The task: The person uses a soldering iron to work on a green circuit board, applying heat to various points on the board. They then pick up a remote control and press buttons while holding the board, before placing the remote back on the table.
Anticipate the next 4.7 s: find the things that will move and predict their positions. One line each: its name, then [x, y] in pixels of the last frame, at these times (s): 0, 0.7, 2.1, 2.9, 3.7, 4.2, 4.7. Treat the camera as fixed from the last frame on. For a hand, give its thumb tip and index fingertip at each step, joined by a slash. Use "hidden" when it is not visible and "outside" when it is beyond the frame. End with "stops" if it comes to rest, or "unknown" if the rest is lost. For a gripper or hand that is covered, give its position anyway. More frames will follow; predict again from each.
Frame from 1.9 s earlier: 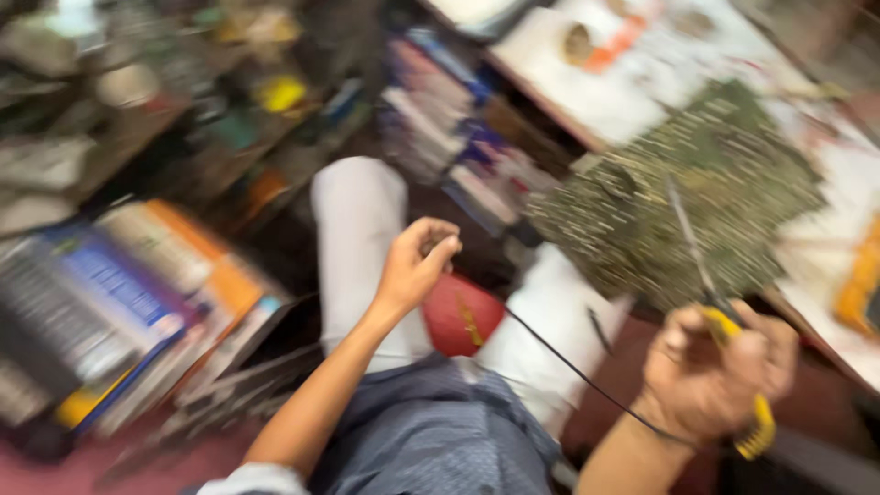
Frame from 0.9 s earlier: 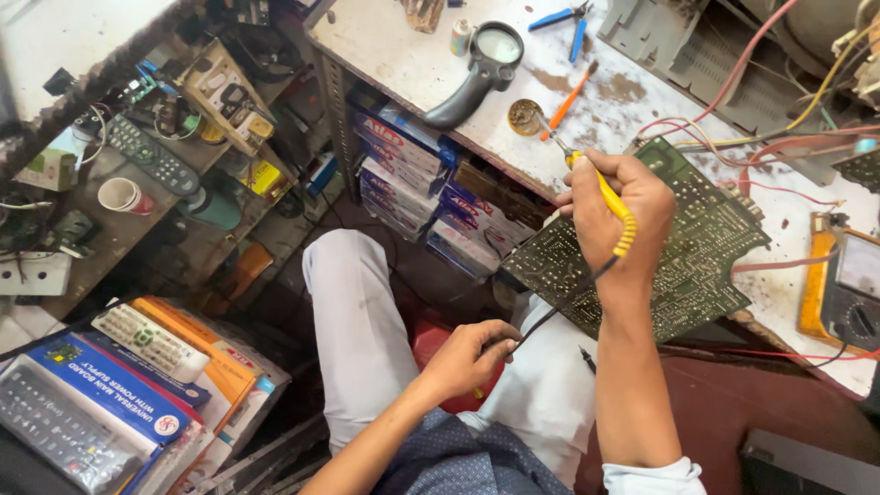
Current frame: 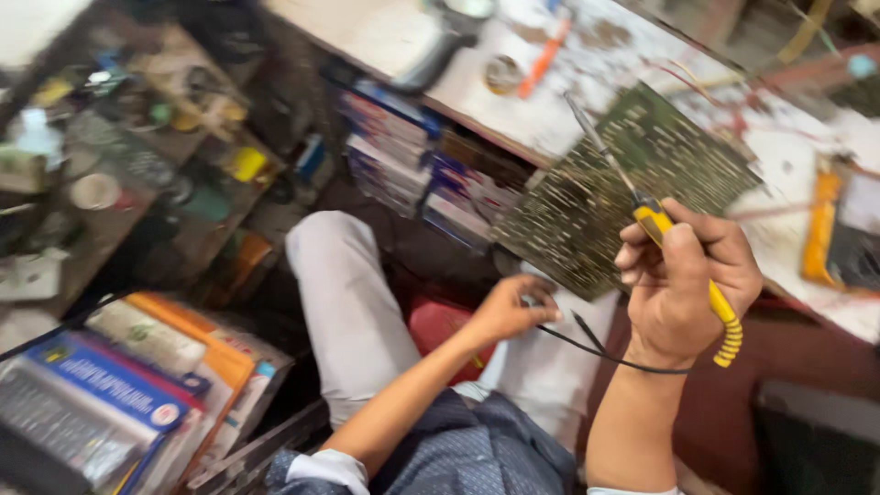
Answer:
yellow soldering iron: [655, 223] [757, 339] [695, 337] [712, 332] [685, 344] [653, 317] [653, 319]
large green circuit board: [626, 186] [703, 145] [689, 168] [680, 161] [697, 162] [699, 164] [705, 166]
left hand: [558, 312]/[555, 293] [589, 250]/[592, 252] [594, 255]/[598, 230] [596, 241]/[595, 221] [581, 239]/[585, 220] [580, 243]/[583, 220] [582, 246]/[585, 222]
right hand: [686, 234]/[674, 220] [792, 373]/[765, 348] [719, 353]/[714, 346] [731, 350]/[726, 340] [691, 354]/[697, 343] [650, 327]/[662, 314] [646, 328]/[664, 315]

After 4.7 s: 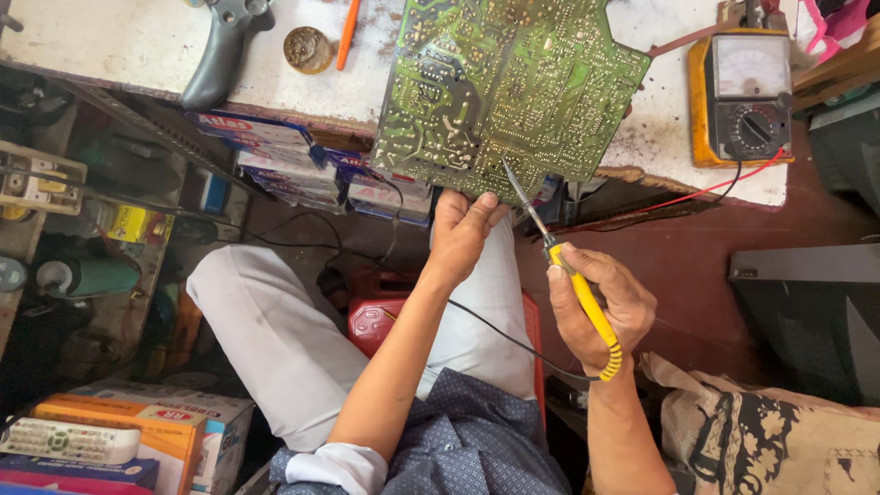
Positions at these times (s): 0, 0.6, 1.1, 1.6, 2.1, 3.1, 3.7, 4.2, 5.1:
yellow soldering iron: [560, 256] [577, 247] [578, 241] [599, 247] [581, 249] [580, 243] [609, 255] [624, 203] [613, 156]
right hand: [556, 266]/[568, 248] [595, 250]/[589, 239] [601, 241]/[582, 243] [624, 244]/[606, 255] [603, 255]/[596, 244] [598, 245]/[592, 235] [629, 258]/[619, 252] [655, 208]/[640, 209] [640, 155]/[630, 158]

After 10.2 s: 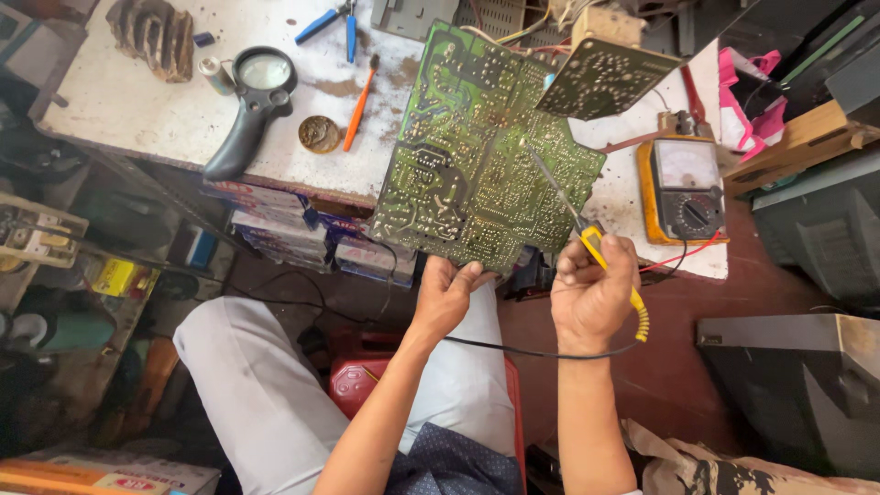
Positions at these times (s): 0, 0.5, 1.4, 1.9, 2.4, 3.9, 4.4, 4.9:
yellow soldering iron: [590, 238] [625, 281] [602, 255] [569, 286] [550, 285] [511, 247] [517, 246] [522, 244]
large green circuit board: [484, 157] [480, 148] [474, 151] [480, 158] [489, 158] [504, 152] stops
left hand: [476, 265]/[472, 236] [472, 249]/[469, 224] [463, 258]/[460, 232] [470, 264]/[467, 240] [476, 262]/[474, 246] [492, 261]/[497, 244] stops
right hand: [615, 240]/[603, 247] [647, 285]/[638, 281] [609, 261]/[611, 249] [580, 296]/[586, 281] [554, 295]/[559, 282] [515, 250]/[519, 237] [527, 251]/[527, 239] [539, 242]/[533, 235]

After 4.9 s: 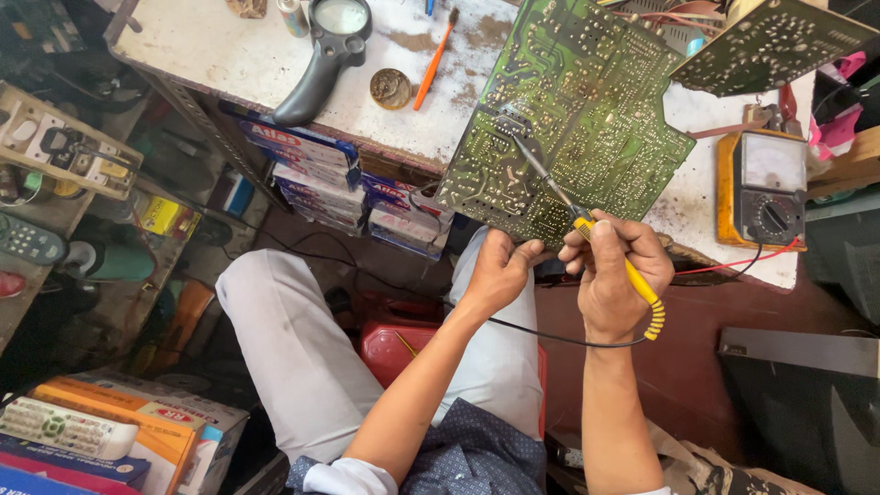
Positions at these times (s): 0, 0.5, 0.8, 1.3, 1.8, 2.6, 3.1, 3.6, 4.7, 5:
yellow soldering iron: [584, 226] [622, 241] [646, 234] [631, 225] [621, 228] [621, 224] [624, 225] [621, 224] [595, 295] [576, 282]
large green circuit board: [569, 129] [558, 131] [549, 133] [544, 135] [546, 134] [547, 133] [547, 133] [544, 131] [552, 140] [557, 132]
left hand: [538, 242]/[548, 224] [528, 244]/[534, 225] [520, 246]/[521, 221] [519, 246]/[520, 221] [521, 248]/[523, 223] [520, 248]/[522, 221] [521, 248]/[526, 223] [516, 246]/[519, 220] [523, 235]/[518, 217] [526, 233]/[526, 216]
right hand: [604, 226]/[597, 217] [649, 242]/[638, 242] [674, 238]/[660, 242] [656, 225]/[644, 229] [649, 230]/[633, 237] [648, 230]/[634, 235] [650, 228]/[633, 232] [648, 228]/[635, 233] [608, 305]/[607, 293] [586, 292]/[587, 277]

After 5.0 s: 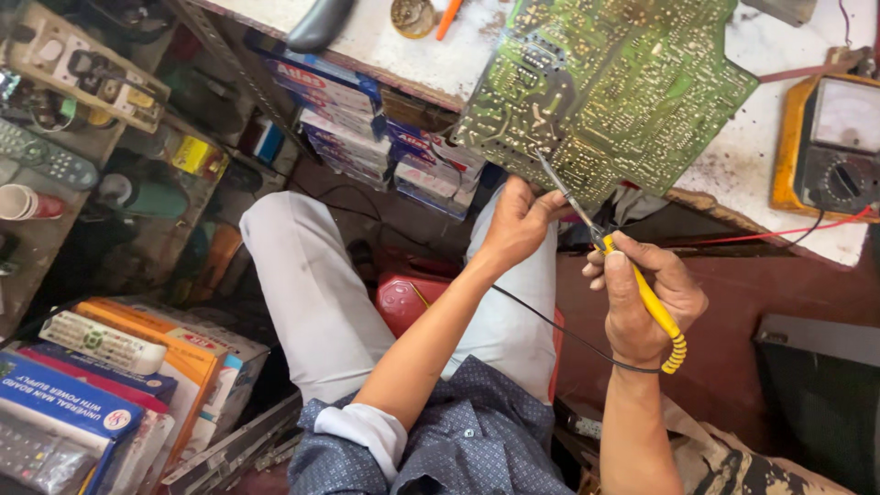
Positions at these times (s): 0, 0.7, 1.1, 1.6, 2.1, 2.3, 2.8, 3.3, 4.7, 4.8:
yellow soldering iron: [608, 245] [573, 234] [588, 215] [743, 372] [797, 406] [769, 364] [690, 174] [681, 91] [690, 81] [687, 81]
large green circuit board: [605, 80] [617, 83] [612, 69] [606, 82] [596, 97] [593, 97] [589, 96] [594, 100] stops
left hand: [560, 193]/[561, 175] [570, 195]/[560, 189] [566, 197]/[573, 187] [562, 206]/[566, 187] [553, 214]/[557, 191] [550, 215]/[553, 191] [548, 214]/[552, 187] [555, 216]/[557, 196] [561, 218]/[565, 202] [561, 219]/[565, 202]
right hand: [618, 256]/[621, 241] [578, 241]/[584, 228] [590, 229]/[600, 213] [754, 359]/[735, 368] [840, 438]/[820, 391] [831, 397]/[815, 348] [693, 187]/[707, 166] [679, 101]/[699, 78] [694, 89]/[699, 72] [692, 90]/[701, 72]

